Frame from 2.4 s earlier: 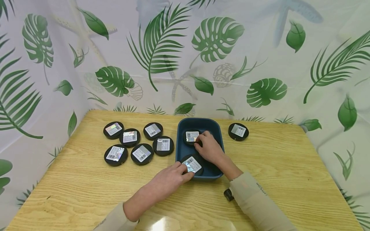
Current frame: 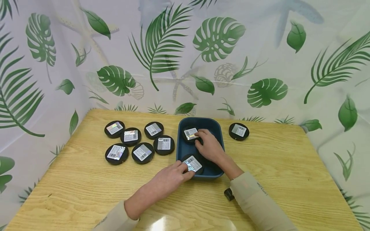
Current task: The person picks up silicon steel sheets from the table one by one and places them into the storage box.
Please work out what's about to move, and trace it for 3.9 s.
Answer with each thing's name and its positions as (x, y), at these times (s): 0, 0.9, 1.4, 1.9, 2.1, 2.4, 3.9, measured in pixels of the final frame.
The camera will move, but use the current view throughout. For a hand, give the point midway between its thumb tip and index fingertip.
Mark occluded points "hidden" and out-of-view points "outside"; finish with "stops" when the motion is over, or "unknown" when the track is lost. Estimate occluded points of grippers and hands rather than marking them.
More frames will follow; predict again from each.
right hand: (200, 135) (219, 125) (230, 126) (238, 128) (237, 130) (235, 132) (242, 134)

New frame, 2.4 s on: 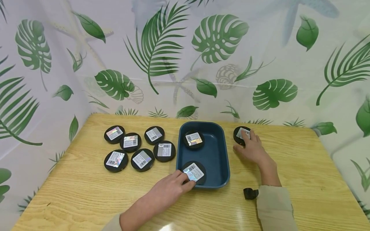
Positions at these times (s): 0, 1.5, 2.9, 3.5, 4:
black round silicon steel sheet with label: (243, 135) (248, 140) (250, 146) stops
right hand: (240, 136) (247, 139) (250, 144) stops

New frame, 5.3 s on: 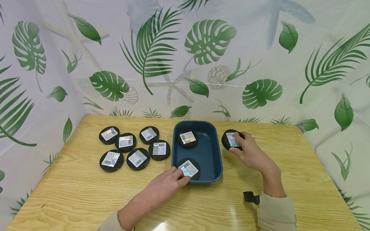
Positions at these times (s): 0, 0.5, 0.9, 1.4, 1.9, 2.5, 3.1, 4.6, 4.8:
black round silicon steel sheet with label: (232, 140) (228, 140) (222, 141) (217, 142) (208, 143) (202, 145) (201, 148) (200, 152) (200, 152)
right hand: (234, 138) (229, 138) (224, 140) (219, 140) (212, 142) (205, 143) (204, 146) (203, 150) (203, 150)

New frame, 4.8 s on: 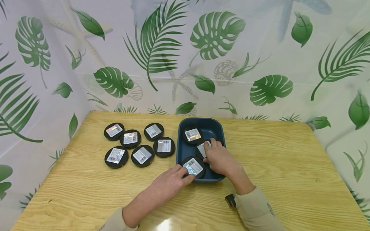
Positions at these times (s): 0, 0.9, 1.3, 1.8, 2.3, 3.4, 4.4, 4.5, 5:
right hand: (208, 148) (209, 149) (210, 149) (208, 149) (207, 149) (217, 178) stops

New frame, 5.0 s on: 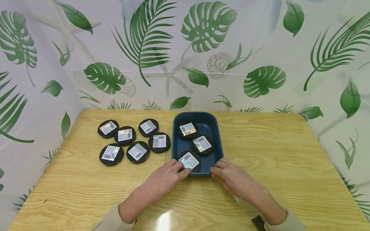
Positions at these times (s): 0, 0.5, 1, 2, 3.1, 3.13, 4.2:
left hand: (191, 168) (191, 168) (191, 168) (189, 166) (151, 145) (151, 145) (150, 148)

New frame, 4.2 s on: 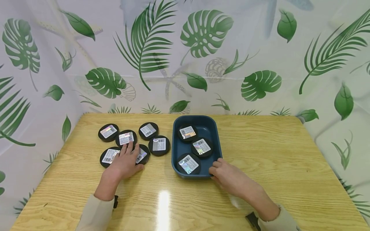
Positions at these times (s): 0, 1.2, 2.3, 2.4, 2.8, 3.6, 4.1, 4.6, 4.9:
black round silicon steel sheet with label: (139, 155) (138, 156) (138, 158) (138, 158) (139, 158) (141, 158) (143, 157) (149, 155) (153, 155)
left hand: (150, 151) (151, 154) (152, 155) (152, 155) (152, 156) (154, 156) (155, 154) (160, 153) (164, 153)

